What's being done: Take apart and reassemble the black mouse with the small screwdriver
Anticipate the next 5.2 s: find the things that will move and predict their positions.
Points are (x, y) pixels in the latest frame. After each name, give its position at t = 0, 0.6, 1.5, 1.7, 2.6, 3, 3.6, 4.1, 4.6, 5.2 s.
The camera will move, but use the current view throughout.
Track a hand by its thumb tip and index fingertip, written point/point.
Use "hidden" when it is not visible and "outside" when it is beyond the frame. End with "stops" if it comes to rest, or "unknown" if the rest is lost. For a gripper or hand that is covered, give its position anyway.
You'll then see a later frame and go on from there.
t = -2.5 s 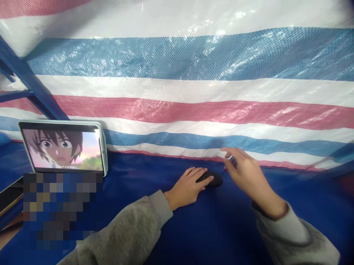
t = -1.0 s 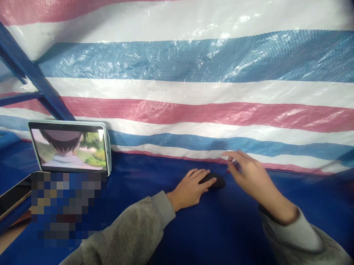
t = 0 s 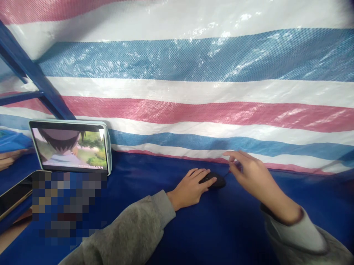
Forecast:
small red-and-clear screwdriver: (231, 169) (229, 169) (229, 169) (229, 169) (228, 169) (229, 170) (229, 169) (231, 170) (231, 169) (232, 179)
right hand: (233, 162)/(224, 155) (230, 163)/(222, 156) (231, 162)/(223, 156) (231, 163)/(223, 156) (229, 164)/(221, 158) (231, 165)/(222, 159) (230, 162)/(222, 157) (230, 159)/(224, 157) (230, 159)/(224, 152) (229, 169)/(222, 162)

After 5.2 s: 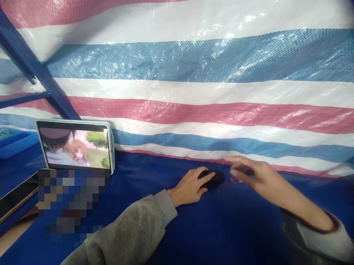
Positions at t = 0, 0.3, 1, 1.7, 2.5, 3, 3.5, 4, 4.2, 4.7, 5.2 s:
small red-and-clear screwdriver: (235, 180) (219, 190) (208, 202) stops
black mouse body (base): (212, 178) (206, 177) (206, 179) (207, 184) (210, 186) stops
black mouse top shell: hidden hidden hidden (208, 181) (210, 181) (209, 174) (210, 170) (208, 170) (207, 170) (209, 170) (209, 165)
green-and-brown mouse circuit board: hidden hidden hidden hidden hidden (207, 185) (207, 185) (207, 185) (207, 185) (207, 185) (210, 178)
left hand: (207, 189)/(216, 175) (204, 184)/(211, 172) (203, 177)/(205, 169) (208, 190)/(207, 172) (205, 195)/(208, 170) (205, 179)/(205, 166) (200, 173)/(201, 161) (199, 173)/(201, 160) (199, 173)/(201, 160) (206, 188)/(203, 178) (210, 182)/(209, 173)
right hand: (231, 170)/(224, 162) (225, 190)/(212, 180) (213, 187)/(209, 183) (207, 187)/(208, 174) (211, 188)/(209, 173) (214, 179)/(212, 169) (218, 175)/(218, 163) (218, 176)/(215, 166) (218, 176)/(215, 167) (218, 176)/(215, 168) (219, 180)/(216, 170)

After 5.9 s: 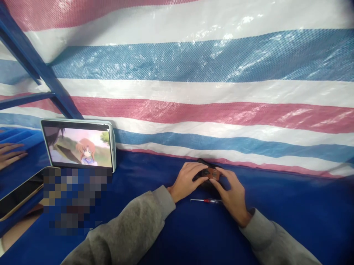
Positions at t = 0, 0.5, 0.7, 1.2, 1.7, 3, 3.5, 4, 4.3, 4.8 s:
right hand: (213, 178)/(216, 169) (217, 178)/(218, 164) (217, 178)/(218, 164) (217, 178)/(218, 166) (217, 178)/(218, 166) (218, 177)/(216, 180) (219, 177)/(218, 184) stops

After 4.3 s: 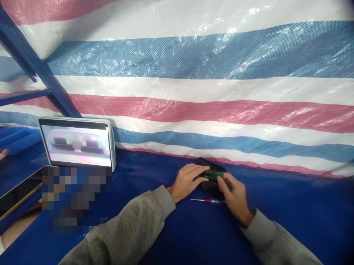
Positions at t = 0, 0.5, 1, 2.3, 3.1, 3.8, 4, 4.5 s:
right hand: (218, 177)/(217, 183) (219, 177)/(218, 184) (219, 178)/(219, 185) (221, 178)/(218, 182) (218, 180)/(216, 182) (216, 180)/(214, 181) (215, 180)/(215, 183) (224, 177)/(221, 175)

